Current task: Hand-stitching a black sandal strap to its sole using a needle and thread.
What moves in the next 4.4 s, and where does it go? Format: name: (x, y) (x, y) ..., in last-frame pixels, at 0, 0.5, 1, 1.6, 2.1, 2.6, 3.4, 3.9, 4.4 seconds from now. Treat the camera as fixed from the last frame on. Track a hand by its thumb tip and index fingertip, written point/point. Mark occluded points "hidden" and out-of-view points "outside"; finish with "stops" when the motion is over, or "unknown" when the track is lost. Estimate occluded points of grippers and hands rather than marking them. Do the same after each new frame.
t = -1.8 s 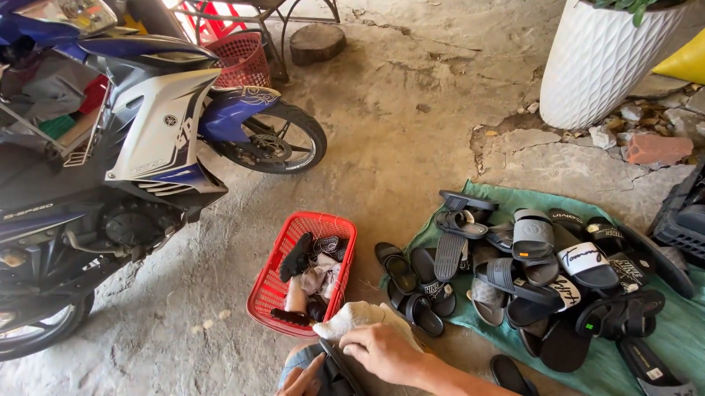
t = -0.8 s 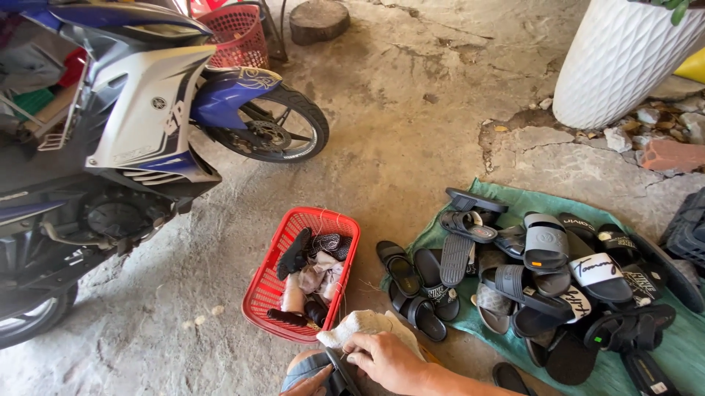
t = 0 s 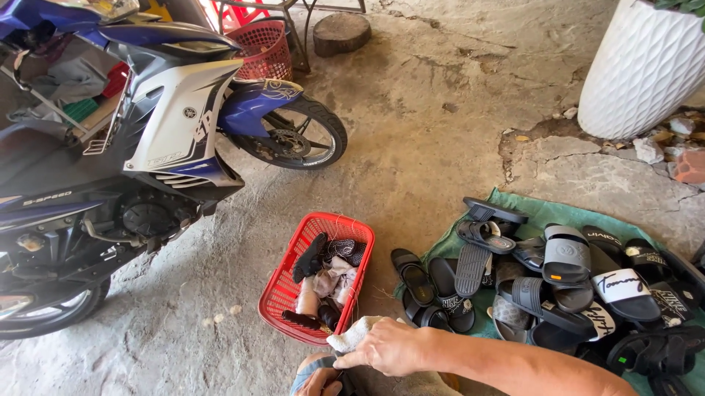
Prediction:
black strap sandal: (348, 383) (349, 371) outside outside outside outside outside outside outside
stitching awl with metal needle: hidden hidden hidden outside (333, 391) hidden hidden (342, 381) outside
thin black sewing thread: hidden hidden hidden (322, 368) (400, 353) hidden hidden hidden (347, 348)
right hand: (360, 349)/(338, 364) (358, 357)/(348, 359) (362, 372)/(350, 353) (408, 383)/(400, 389) (446, 349)/(430, 343) unknown

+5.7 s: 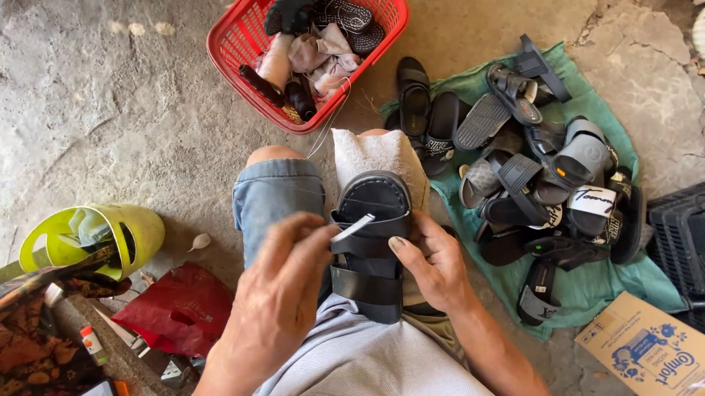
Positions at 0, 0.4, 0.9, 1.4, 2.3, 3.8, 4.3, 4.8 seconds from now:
black strap sandal: (371, 247) (385, 270) (389, 275) (381, 252) (356, 212) (359, 264) (346, 247) (342, 246)
stitching awl with metal needle: (339, 235) (393, 263) (398, 268) (379, 225) hidden hidden hidden (315, 202)
left hand: (328, 260)/(333, 229) (358, 301)/(384, 271) (363, 308)/(390, 277) (346, 259)/(370, 227) (332, 215)/(353, 186) (324, 216)/(330, 198) (328, 209)/(325, 197) (325, 213)/(309, 208)
right hand: (395, 240)/(386, 226) (406, 269)/(395, 244) (410, 274)/(398, 252) (391, 247)/(389, 240) (355, 200)/(367, 202) (395, 245)/(385, 248) (360, 204)/(343, 184) (370, 194)/(321, 184)

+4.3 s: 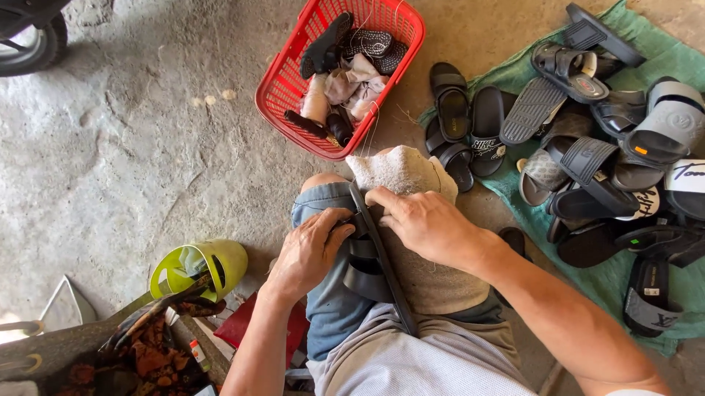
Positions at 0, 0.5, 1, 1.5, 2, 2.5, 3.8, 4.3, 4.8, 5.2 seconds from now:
black strap sandal: (374, 260) (373, 260) (376, 256) (376, 260) (376, 260) (375, 258) (402, 262) (402, 262) (395, 260) (394, 259)
stitching awl with metal needle: hidden (343, 221) (327, 227) (312, 233) (327, 234) (345, 227) (383, 217) (382, 221) (246, 276) (133, 321)
thin black sewing thread: hidden hidden (328, 234) (336, 217) (385, 214) (415, 211) hidden hidden (339, 247) (249, 248)
left hand: (351, 226)/(350, 216) (352, 230)/(339, 227) (316, 250)/(292, 259) (310, 232)/(297, 256) (334, 231)/(343, 218) (343, 222)/(333, 225) (385, 217)/(382, 207) (369, 223)/(364, 221) (323, 285)/(322, 287) (89, 297)/(73, 295)
right hand: (385, 218)/(367, 201) (394, 207)/(348, 204) (392, 204)/(346, 203) (413, 239)/(398, 234) (444, 226)/(427, 231) (470, 210)/(453, 213) (405, 245)/(408, 209) (405, 243)/(410, 209) (394, 242)/(398, 207) (392, 242)/(399, 207)

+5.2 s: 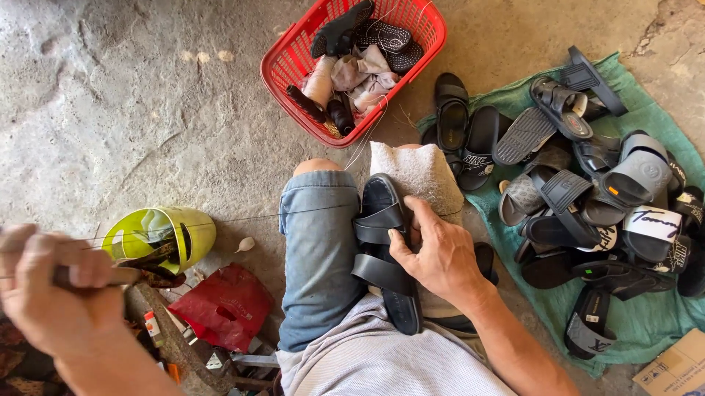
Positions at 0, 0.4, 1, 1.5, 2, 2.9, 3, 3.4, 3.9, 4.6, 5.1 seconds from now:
black strap sandal: (387, 254) (389, 254) (384, 252) (381, 250) (384, 246) (389, 260) (395, 262) (469, 252) (483, 244) stops
stitching awl with metal needle: (99, 277) (221, 256) (357, 232) (351, 232) (364, 233) (356, 239) (355, 240) (351, 243) (414, 249) (427, 231) (423, 229)
thin black sewing thread: (242, 218) (247, 210) (436, 229) (417, 220) (449, 215) (388, 207) (388, 206) (379, 205) (369, 203) stops
left hand: (50, 242)/(31, 237) (68, 209)/(49, 199) (359, 218)/(371, 208) (359, 222)/(373, 212) (368, 221)/(382, 213) (354, 232)/(352, 239) (353, 232)/(352, 242) (357, 263)/(348, 229) (390, 276)/(406, 255) (407, 258)/(427, 233) (405, 255)/(425, 232)
right hand: (393, 236)/(405, 203) (392, 236)/(407, 205) (460, 225)/(469, 249) (441, 219)/(426, 216) (434, 246)/(454, 266) (426, 290)/(425, 259) (423, 300)/(425, 261) (495, 263)/(492, 237) (516, 253)/(497, 236) (518, 250)/(504, 226) (524, 252)/(502, 225)

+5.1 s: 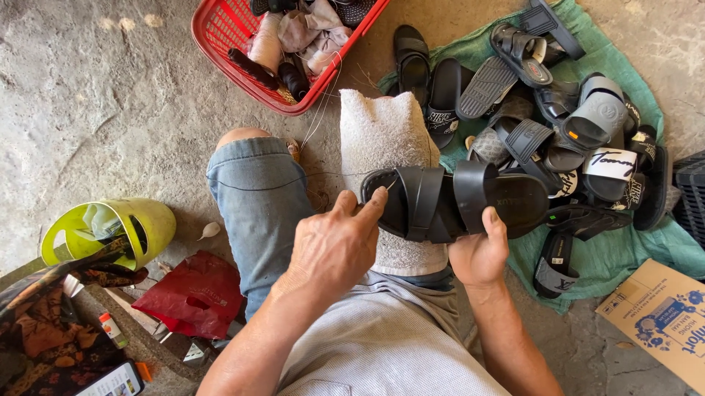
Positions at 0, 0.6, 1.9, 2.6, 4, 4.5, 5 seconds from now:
black strap sandal: (454, 204) (366, 267) (374, 248) (329, 261) (350, 250) stops
stitching awl with metal needle: (386, 190) hidden hidden hidden (319, 192) hidden hidden
thin black sewing thread: (325, 175) (325, 175) (325, 175) (325, 175) (403, 173) (348, 190) (319, 198)
left hand: (368, 219)/(387, 193) (336, 205)/(360, 185) (347, 202)/(358, 184) (292, 206)/(305, 194) (307, 202)/(325, 191) (306, 201)/(320, 193) (326, 198)/(308, 201)
right hand: (490, 204)/(468, 179) (379, 264)/(397, 212) (426, 230)/(412, 206) (371, 253)/(346, 242) (363, 210)/(349, 205) (368, 195)/(355, 176) (372, 191)/(330, 163)

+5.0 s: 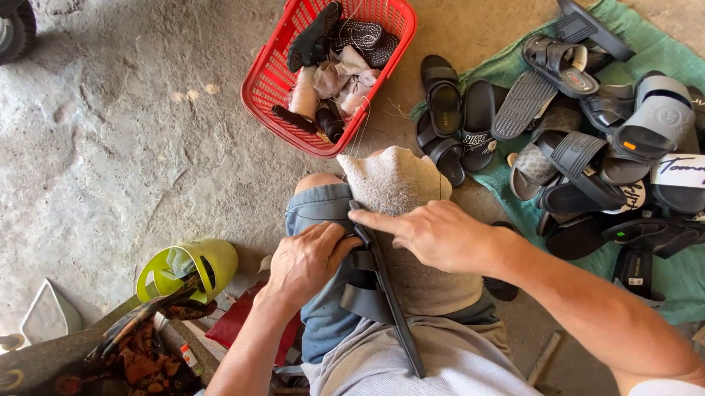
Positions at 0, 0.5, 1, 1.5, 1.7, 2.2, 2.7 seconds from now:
black strap sandal: (379, 286) (378, 282) (377, 285) (377, 285) (377, 285) (382, 282) (394, 286)
stitching awl with metal needle: hidden hidden hidden (292, 239) (334, 239) (304, 237) (352, 237)
thin black sewing thread: (354, 233) (326, 241) (330, 234) (327, 219) hidden hidden hidden
left hand: (355, 241)/(339, 245) (326, 251)/(292, 259) (311, 247)/(283, 264) (310, 241)/(297, 248) (335, 243)/(336, 221) (327, 241)/(320, 249) (346, 238)/(355, 225)
right hand: (398, 232)/(356, 209) (385, 226)/(340, 217) (416, 247)/(400, 252) (432, 225)/(418, 196) (372, 243)/(371, 204) (370, 248)/(368, 211) (394, 246)/(395, 211)

